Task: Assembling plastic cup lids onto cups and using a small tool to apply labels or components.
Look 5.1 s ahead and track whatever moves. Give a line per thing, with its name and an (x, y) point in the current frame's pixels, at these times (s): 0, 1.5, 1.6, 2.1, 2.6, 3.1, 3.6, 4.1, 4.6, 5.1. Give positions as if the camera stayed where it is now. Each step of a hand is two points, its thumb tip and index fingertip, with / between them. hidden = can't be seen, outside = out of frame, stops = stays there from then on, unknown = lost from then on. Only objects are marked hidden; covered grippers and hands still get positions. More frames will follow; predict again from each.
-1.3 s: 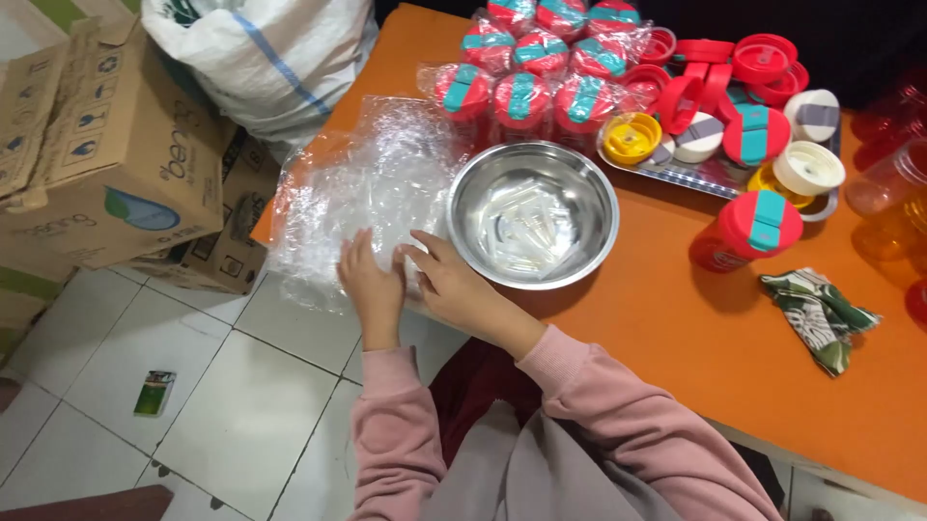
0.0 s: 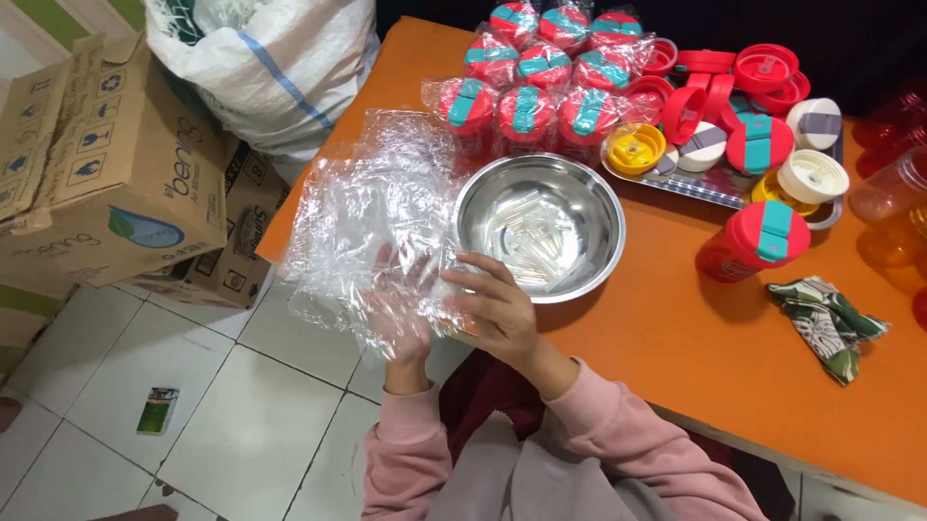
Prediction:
red tumbler with red and teal lid: (750, 243) (750, 243) (750, 243) (750, 243) (750, 243) (752, 242) (866, 218) (791, 243) (753, 247) (775, 229)
clear plastic bag: (410, 294) (701, 256) (708, 253) (743, 221) (705, 228) (700, 231) (714, 230) (719, 241) (723, 246) (735, 219)
left hand: (368, 282)/(383, 247) (683, 277)/(672, 247) (695, 274)/(686, 242) (725, 260)/(703, 182) (675, 232)/(680, 197) (671, 232)/(675, 194) (678, 241)/(682, 200) (694, 257)/(703, 217) (698, 258)/(706, 218) (734, 264)/(740, 195)
right hand: (461, 303)/(442, 303) (755, 298)/(747, 275) (747, 319)/(742, 264) (790, 224)/(762, 233) (872, 201)/(820, 190) (731, 270)/(760, 210) (895, 245)/outside (835, 263)/(863, 206) (784, 266)/(819, 214) (792, 257)/(851, 202)

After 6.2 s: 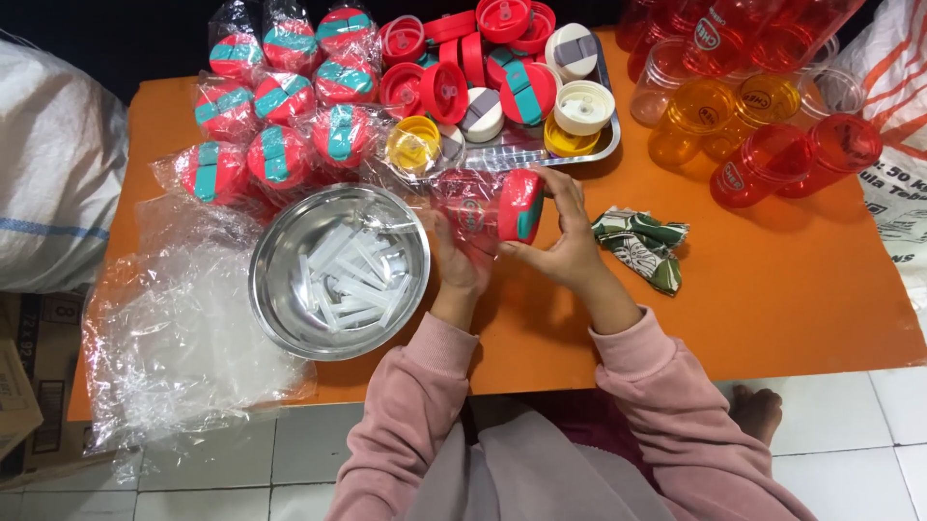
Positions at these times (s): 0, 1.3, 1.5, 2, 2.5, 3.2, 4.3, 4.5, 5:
clear plastic bag: (453, 200) (457, 198) (458, 197) (471, 197) (474, 196) (484, 200) (488, 202) (492, 211) (486, 206)
left hand: (435, 214)/(452, 186) (437, 216)/(483, 199) (438, 202)/(493, 183) (449, 197)/(510, 197) (448, 212)/(502, 198) (501, 228)/(518, 207) (535, 260)/(522, 214) (475, 214)/(498, 196) (486, 217)/(496, 196)
right hand: (500, 250)/(535, 169) (502, 253)/(527, 173) (503, 247)/(542, 160) (500, 267)/(515, 183) (519, 228)/(531, 189) (517, 248)/(517, 183) (518, 238)/(524, 200) (522, 235)/(523, 202) (493, 259)/(514, 187)

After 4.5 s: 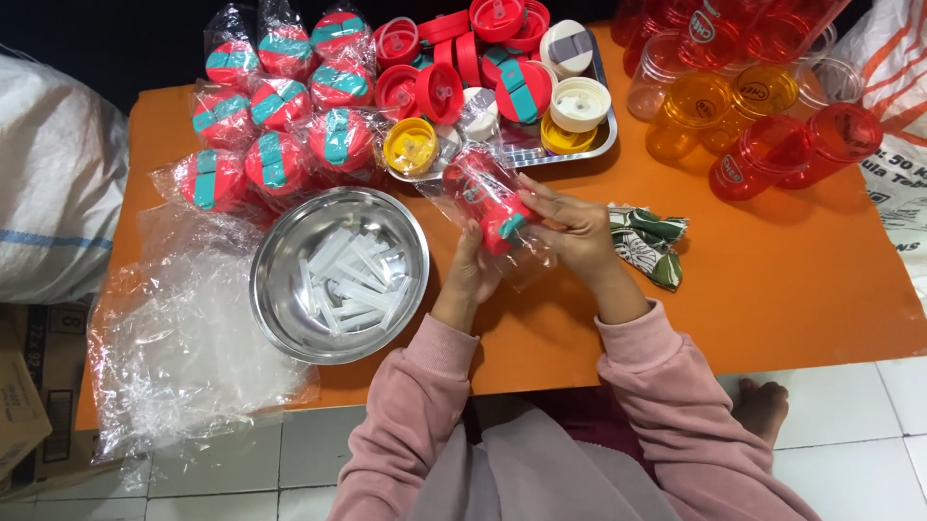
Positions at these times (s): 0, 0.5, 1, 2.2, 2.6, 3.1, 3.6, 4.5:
red tumbler with red and teal lid: (488, 200) (479, 200) (499, 190) (456, 206) (471, 201) (511, 194) (545, 194) (516, 209)
clear plastic bag: (487, 207) (480, 203) (495, 200) (485, 214) (503, 207) (539, 184) (545, 189) (516, 206)
left hand: (470, 211)/(493, 192) (479, 213)/(490, 192) (438, 209)/(474, 182) (413, 206)/(456, 174) (429, 205)/(470, 188) (501, 225)/(517, 197) (477, 219)/(490, 235) (496, 219)/(476, 182)
right hand: (517, 231)/(517, 198) (488, 255)/(507, 182) (507, 246)/(537, 169) (550, 237)/(554, 250) (508, 269)/(492, 264) (559, 194)/(557, 150) (540, 217)/(559, 162) (510, 250)/(538, 173)

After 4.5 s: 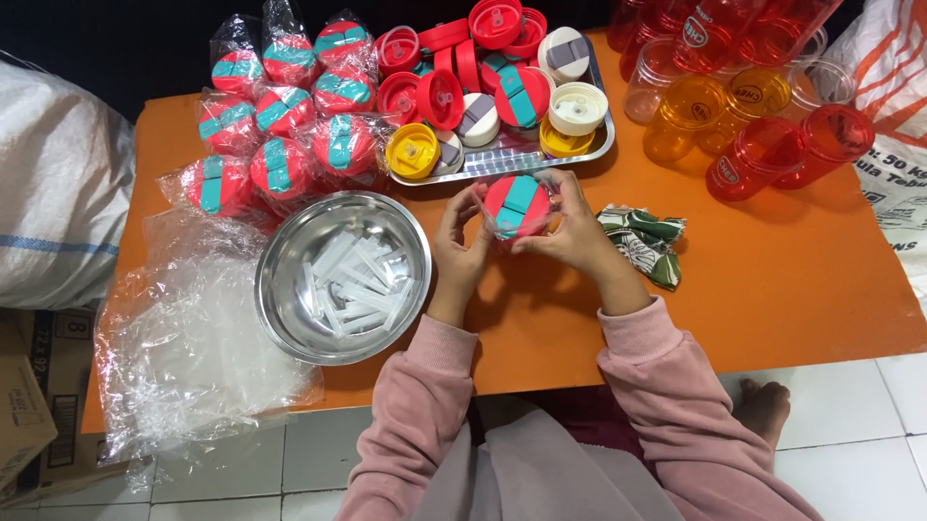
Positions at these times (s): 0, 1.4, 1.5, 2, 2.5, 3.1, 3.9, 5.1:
red tumbler with red and teal lid: (514, 210) (522, 208) (520, 208) (518, 212) (518, 224) (517, 233) stops
clear plastic bag: (514, 207) (522, 202) (520, 202) (519, 203) (516, 213) (531, 206) (513, 215) (511, 227)
left hand: (495, 220)/(475, 184) (527, 255)/(493, 190) (526, 251)/(495, 192) (527, 256)/(497, 190) (534, 259)/(504, 195) (503, 227)/(483, 162) (451, 200)/(483, 190) (476, 199)/(479, 214)
right hand: (510, 250)/(535, 175) (519, 233)/(537, 160) (523, 232)/(550, 151) (521, 161)/(511, 171) (525, 235)/(511, 207) (597, 172)/(586, 129) (555, 186)/(551, 183) (549, 207)/(544, 224)

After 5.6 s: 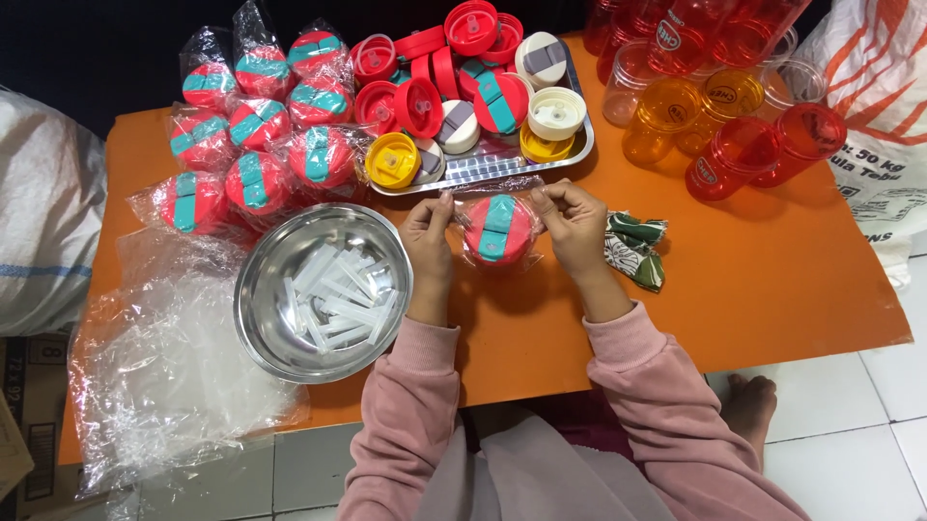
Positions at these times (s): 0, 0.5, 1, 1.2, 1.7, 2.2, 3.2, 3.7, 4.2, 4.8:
red tumbler with red and teal lid: (497, 233) (497, 233) (497, 233) (497, 233) (511, 242) (506, 241) (379, 222) (316, 128) (261, 49) (288, 62)
clear plastic bag: (497, 226) (496, 227) (494, 230) (498, 232) (511, 235) (513, 229) (423, 199) (351, 125) (272, 44) (289, 55)
left hand: (447, 191)/(454, 215) (457, 188)/(453, 200) (456, 208)/(457, 216) (459, 205)/(435, 189) (521, 284)/(517, 203) (505, 269)/(506, 201) (415, 232)/(363, 188) (342, 183)/(297, 133) (290, 102)/(256, 73) (301, 109)/(270, 85)
right hand: (533, 189)/(532, 200) (528, 183)/(530, 198) (527, 194)/(535, 207) (530, 196)/(538, 205) (532, 194)/(539, 206) (556, 172)/(542, 185) (410, 259)/(412, 247) (378, 191)/(379, 160) (300, 107)/(301, 66) (319, 122)/(332, 65)

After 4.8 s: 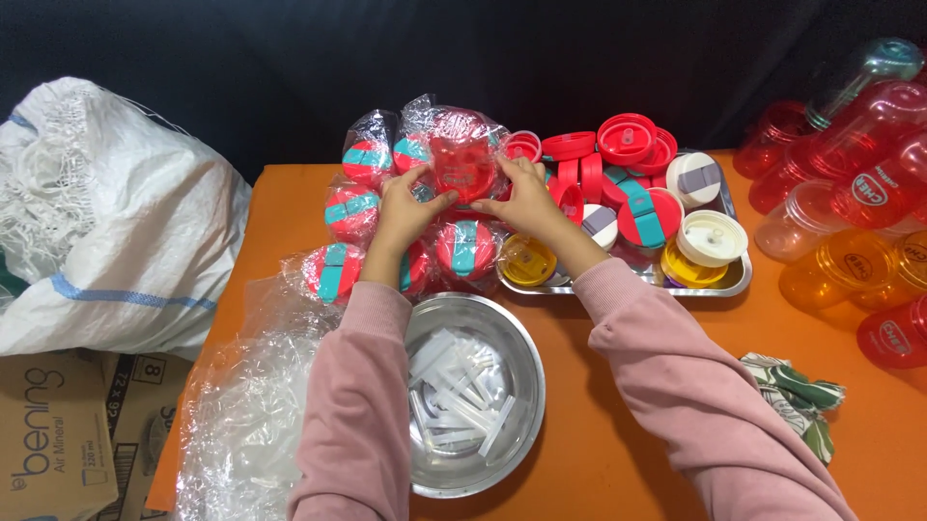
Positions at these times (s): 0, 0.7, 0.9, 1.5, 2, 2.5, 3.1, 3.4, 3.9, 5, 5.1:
red translucent cup without lid: (898, 333) (898, 333) (898, 333) (898, 333) outside outside (645, 323) (621, 338) (601, 330) stops
green and white patterned cloth: (794, 399) (794, 399) (794, 399) (794, 399) (794, 399) (794, 399) (720, 374) (717, 353) (625, 351) (621, 371) (620, 373)
left hand: (461, 199)/(431, 168) (507, 189)/(425, 130) (621, 226)/(561, 146) (875, 351)/(861, 305) outside outside (642, 320)/(640, 295) (606, 324)/(630, 308) (574, 314)/(615, 321) (591, 316)/(628, 338) (587, 318)/(632, 328)
right hand: (472, 211)/(494, 157) (567, 213)/(577, 174) (620, 247)/(624, 210) outside outside outside (730, 402)/(722, 361) (740, 374)/(730, 329) (621, 397)/(615, 339) (624, 392)/(609, 360) (622, 393)/(610, 362)

